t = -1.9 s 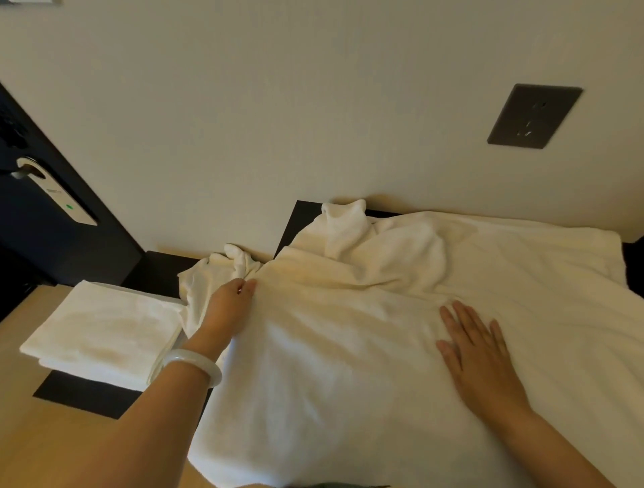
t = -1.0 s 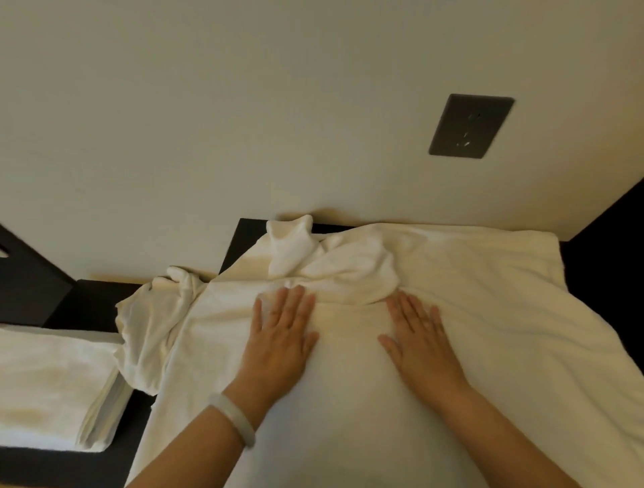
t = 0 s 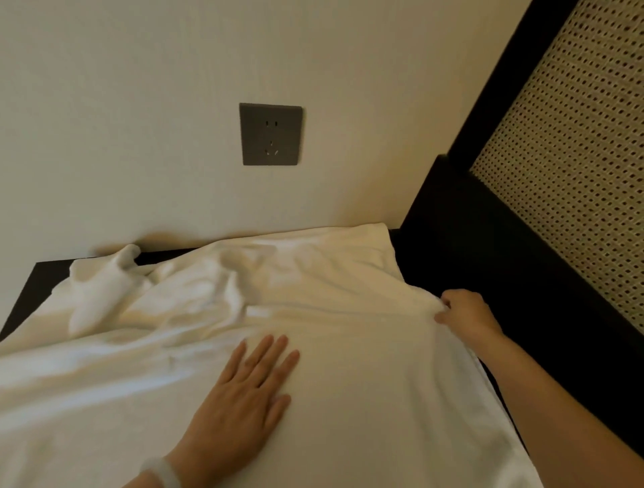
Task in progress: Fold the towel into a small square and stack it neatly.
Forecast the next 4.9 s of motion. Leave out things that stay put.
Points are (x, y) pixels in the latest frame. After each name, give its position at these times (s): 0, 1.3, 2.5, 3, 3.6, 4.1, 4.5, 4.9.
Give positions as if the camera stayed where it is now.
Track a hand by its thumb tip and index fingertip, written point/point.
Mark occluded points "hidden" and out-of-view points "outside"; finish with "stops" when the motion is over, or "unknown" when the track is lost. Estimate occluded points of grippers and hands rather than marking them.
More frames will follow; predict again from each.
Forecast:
large white towel: (247, 413) (231, 413) outside (214, 483) (203, 417) (190, 424) (190, 397) (186, 395)
left hand: (284, 395)/(292, 352) (290, 396)/(294, 355) outside outside (77, 319)/(77, 297) (42, 327)/(57, 314) outside outside/(6, 291)
right hand: (434, 317)/(442, 319) (383, 327)/(376, 321) (254, 454)/(271, 405) (211, 361)/(211, 332) (188, 320)/(192, 309) (199, 329)/(183, 319) (181, 272)/(182, 258) (194, 298)/(183, 295)

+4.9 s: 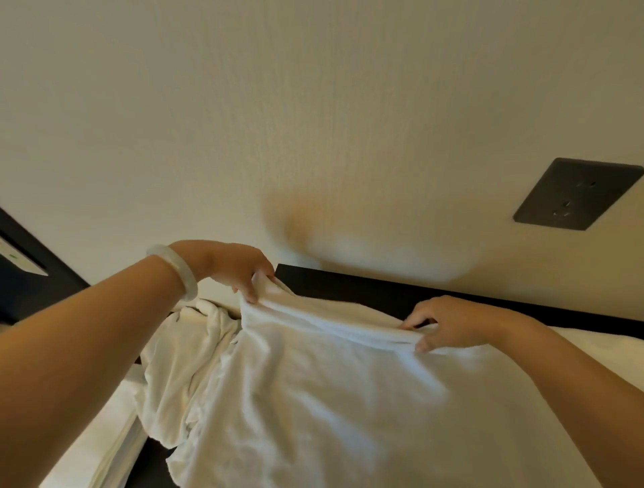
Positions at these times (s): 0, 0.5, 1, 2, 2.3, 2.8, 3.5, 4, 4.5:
large white towel: (402, 458) (401, 444) (405, 438) (397, 432) (395, 431) (396, 428) (397, 426) (399, 422) (393, 423)
left hand: (254, 299)/(268, 289) (264, 243)/(256, 246) (256, 239)/(247, 242) (253, 243)/(247, 246) (251, 241)/(247, 241) (252, 244)/(247, 245) (251, 249)/(249, 245) (246, 268)/(252, 272) (245, 328)/(258, 340)
right hand: (413, 347)/(397, 337) (404, 313)/(408, 306) (430, 287)/(458, 296) (395, 303)/(396, 304) (400, 298)/(403, 298) (392, 329)/(422, 315) (423, 290)/(436, 285) (420, 283)/(417, 283) (360, 317)/(365, 290)

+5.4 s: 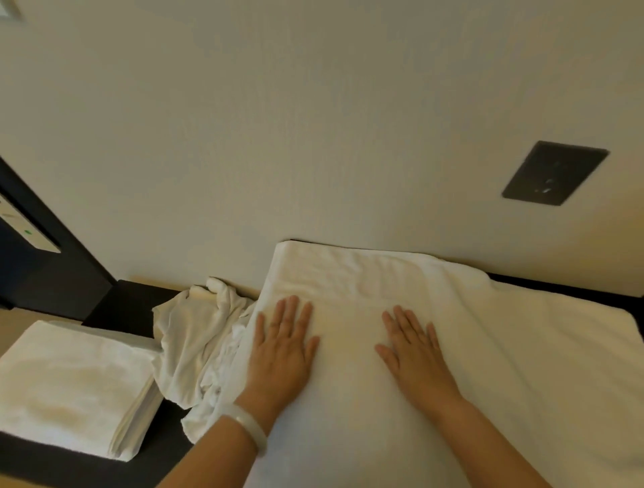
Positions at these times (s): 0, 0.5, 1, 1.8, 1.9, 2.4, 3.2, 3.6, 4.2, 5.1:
large white towel: (402, 418) (412, 475) outside (421, 428) (420, 430) (432, 442) (416, 394) (440, 375) (445, 377) (437, 378)
left hand: (312, 331)/(301, 309) (350, 385)/(341, 353) (400, 399)/(393, 350) (518, 355)/(520, 313) (542, 374)/(561, 336) (517, 410)/(526, 383) (500, 341)/(487, 300) (458, 296)/(455, 282) (464, 301)/(450, 295) (461, 282)/(448, 271)
right hand: (380, 343)/(388, 308) (513, 401)/(530, 374) (531, 439)/(536, 387) (558, 384)/(548, 356) (557, 434)/(524, 415) (507, 399)/(525, 377) (598, 311)/(610, 297) (605, 316)/(608, 307) (600, 320)/(604, 315) (602, 298)/(609, 297)

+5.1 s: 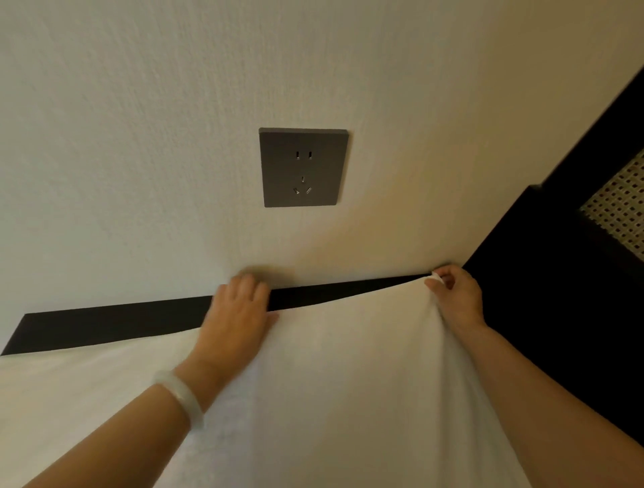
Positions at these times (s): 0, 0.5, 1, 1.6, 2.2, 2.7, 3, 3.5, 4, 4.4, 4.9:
large white towel: (262, 448) (265, 469) outside outside outside outside outside outside outside outside outside
left hand: (275, 310)/(262, 299) (378, 380)/(377, 344) (383, 386)/(387, 335) (299, 436)/(282, 376) (206, 400)/(202, 357) (204, 405)/(203, 347) (139, 396)/(153, 341) (36, 374)/(22, 338) (97, 421)/(90, 363) (110, 368)/(111, 329) (130, 351)/(130, 342)
right hand: (428, 280)/(433, 278) (473, 368)/(485, 368) (510, 421)/(524, 409) (443, 402)/(465, 361) (384, 312)/(398, 280) (277, 376)/(289, 333) (262, 361)/(287, 318) (266, 357)/(289, 316) (381, 353)/(402, 320) (402, 322)/(411, 297) (436, 323)/(445, 329)

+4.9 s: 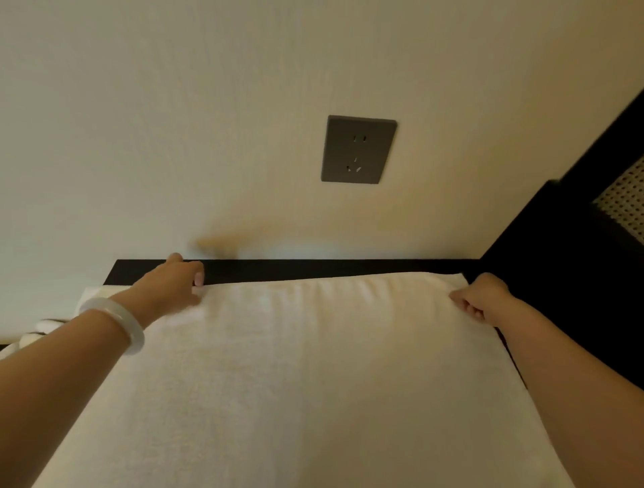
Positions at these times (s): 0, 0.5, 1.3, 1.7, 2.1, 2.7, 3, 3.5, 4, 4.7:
large white towel: (292, 433) (295, 424) (295, 419) (286, 436) (276, 441) (275, 445) (278, 455) (286, 454) (274, 423) (269, 440)
left hand: (199, 295)/(199, 287) (197, 290)/(201, 289) (230, 283)/(217, 253) (300, 377)/(299, 339) (330, 421)/(335, 378) (333, 421)/(335, 376) (334, 420)/(335, 374) (256, 406)/(255, 364) (107, 322)/(94, 300) (246, 407)/(243, 369)
right hand: (455, 300)/(463, 305) (460, 303)/(468, 297) (449, 284)/(469, 248) (485, 391)/(485, 366) (543, 431)/(563, 429) (564, 417)/(574, 402) (479, 410)/(496, 373) (368, 359)/(386, 329) (264, 364)/(281, 332) (261, 364)/(278, 325)

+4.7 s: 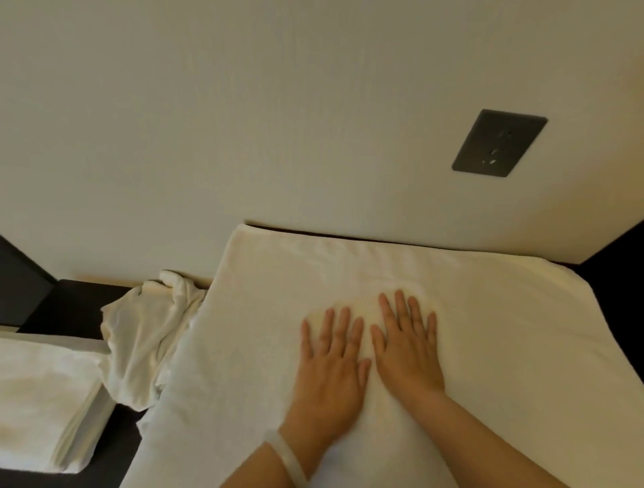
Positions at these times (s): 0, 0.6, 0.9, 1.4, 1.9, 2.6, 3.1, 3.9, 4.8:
large white towel: (382, 392) (383, 427) (394, 442) (432, 486) (415, 343) (424, 354) (431, 377) (420, 345) (438, 384)
left hand: (365, 361)/(356, 330) (393, 416)/(384, 376) (389, 423)/(383, 382) outside/(314, 454) (354, 350)/(338, 310) (443, 466)/(409, 416) outside/(374, 409) (468, 483)/(444, 427) outside/(377, 450)
right hand: (377, 327)/(384, 298) (417, 394)/(422, 366) (575, 435)/(577, 397) outside/(568, 449) (499, 353)/(511, 321) (587, 440)/(606, 404) outside/(548, 425) (488, 473)/(473, 406) outside/(540, 439)

